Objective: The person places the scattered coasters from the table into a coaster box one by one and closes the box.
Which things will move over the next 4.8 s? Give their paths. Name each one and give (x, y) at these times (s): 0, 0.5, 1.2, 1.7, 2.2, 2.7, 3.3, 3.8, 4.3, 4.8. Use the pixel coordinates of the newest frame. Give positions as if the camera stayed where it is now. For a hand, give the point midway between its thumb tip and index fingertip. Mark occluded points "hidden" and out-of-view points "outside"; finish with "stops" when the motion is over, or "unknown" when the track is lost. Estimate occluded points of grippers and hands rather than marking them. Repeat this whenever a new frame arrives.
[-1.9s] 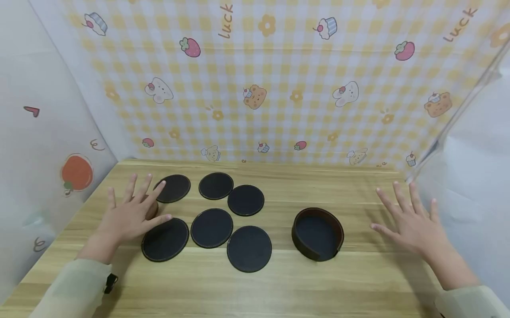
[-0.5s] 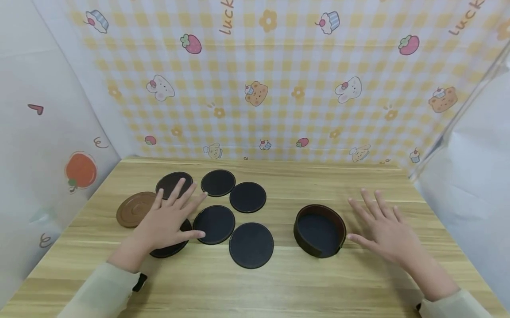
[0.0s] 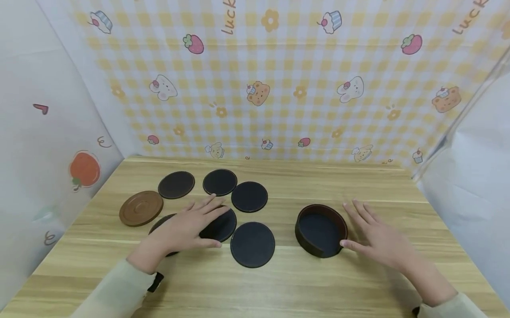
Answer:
round black coaster: (253, 245) (253, 245) (253, 245) (254, 244) (255, 243) (257, 242) (264, 241) (272, 238) (283, 234) (302, 229)
left hand: (222, 227) (239, 233) (248, 245) (249, 247) (252, 246) (256, 245) (262, 244) (270, 242) (280, 238) (300, 233)

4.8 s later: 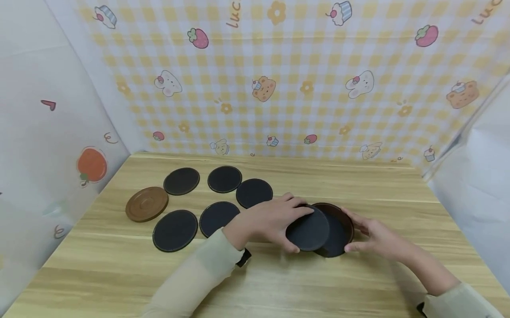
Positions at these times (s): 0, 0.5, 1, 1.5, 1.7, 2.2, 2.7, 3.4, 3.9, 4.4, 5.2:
round black coaster: (308, 228) (328, 227) (332, 226) (332, 227) (327, 233) stops
left hand: (305, 232) (324, 230) (329, 230) (330, 230) (329, 229) (313, 220) (275, 205) (257, 195) (255, 196) (255, 197) (257, 201)

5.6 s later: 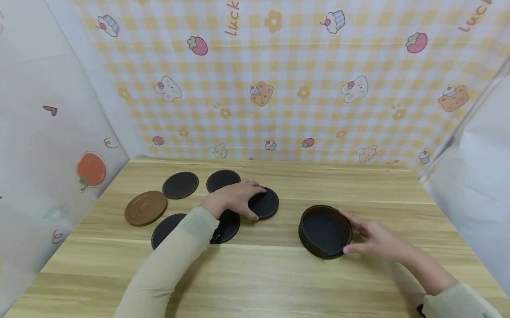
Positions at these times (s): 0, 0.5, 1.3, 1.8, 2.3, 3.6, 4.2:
round black coaster: (261, 203) (269, 206) (285, 208) (297, 212) (311, 218) (329, 228) (323, 234)
left hand: (260, 206) (267, 210) (282, 211) (295, 216) (308, 222) (326, 232) (322, 231)

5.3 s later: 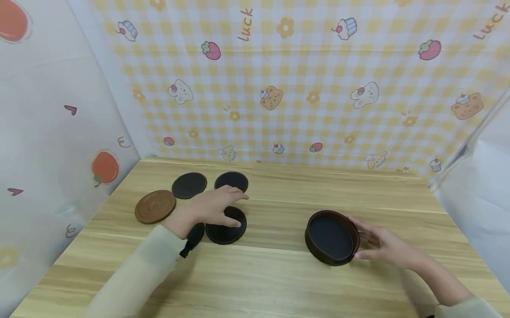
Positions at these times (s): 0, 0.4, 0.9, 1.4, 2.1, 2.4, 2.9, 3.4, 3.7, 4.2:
round black coaster: (226, 225) (226, 225) (226, 226) (227, 226) (232, 226) (236, 227) (242, 228) (247, 228) (253, 227) (267, 225)
left hand: (242, 212) (226, 218) (225, 225) (224, 228) (228, 230) (232, 230) (238, 232) (244, 232) (249, 231) (263, 229)

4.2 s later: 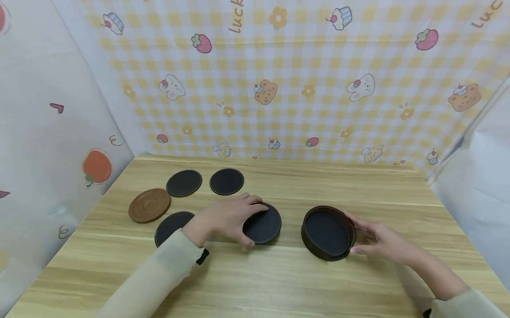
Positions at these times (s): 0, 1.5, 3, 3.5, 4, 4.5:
round black coaster: (261, 223) (319, 228) (333, 231) (328, 234) stops
left hand: (258, 227) (317, 232) (331, 233) (321, 229) (295, 220) (258, 205)

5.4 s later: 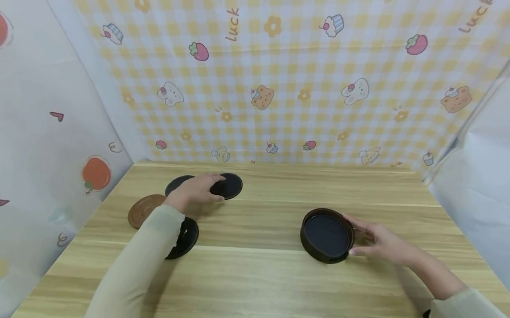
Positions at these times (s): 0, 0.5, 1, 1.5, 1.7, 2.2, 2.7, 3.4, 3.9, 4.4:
round black coaster: (227, 185) (227, 185) (228, 186) (228, 189) (228, 190) (229, 194) (229, 199) (237, 202) (245, 206) (254, 208)
left hand: (221, 189) (221, 187) (225, 188) (226, 192) (226, 193) (226, 197) (226, 201) (234, 206) (242, 211) (251, 212)

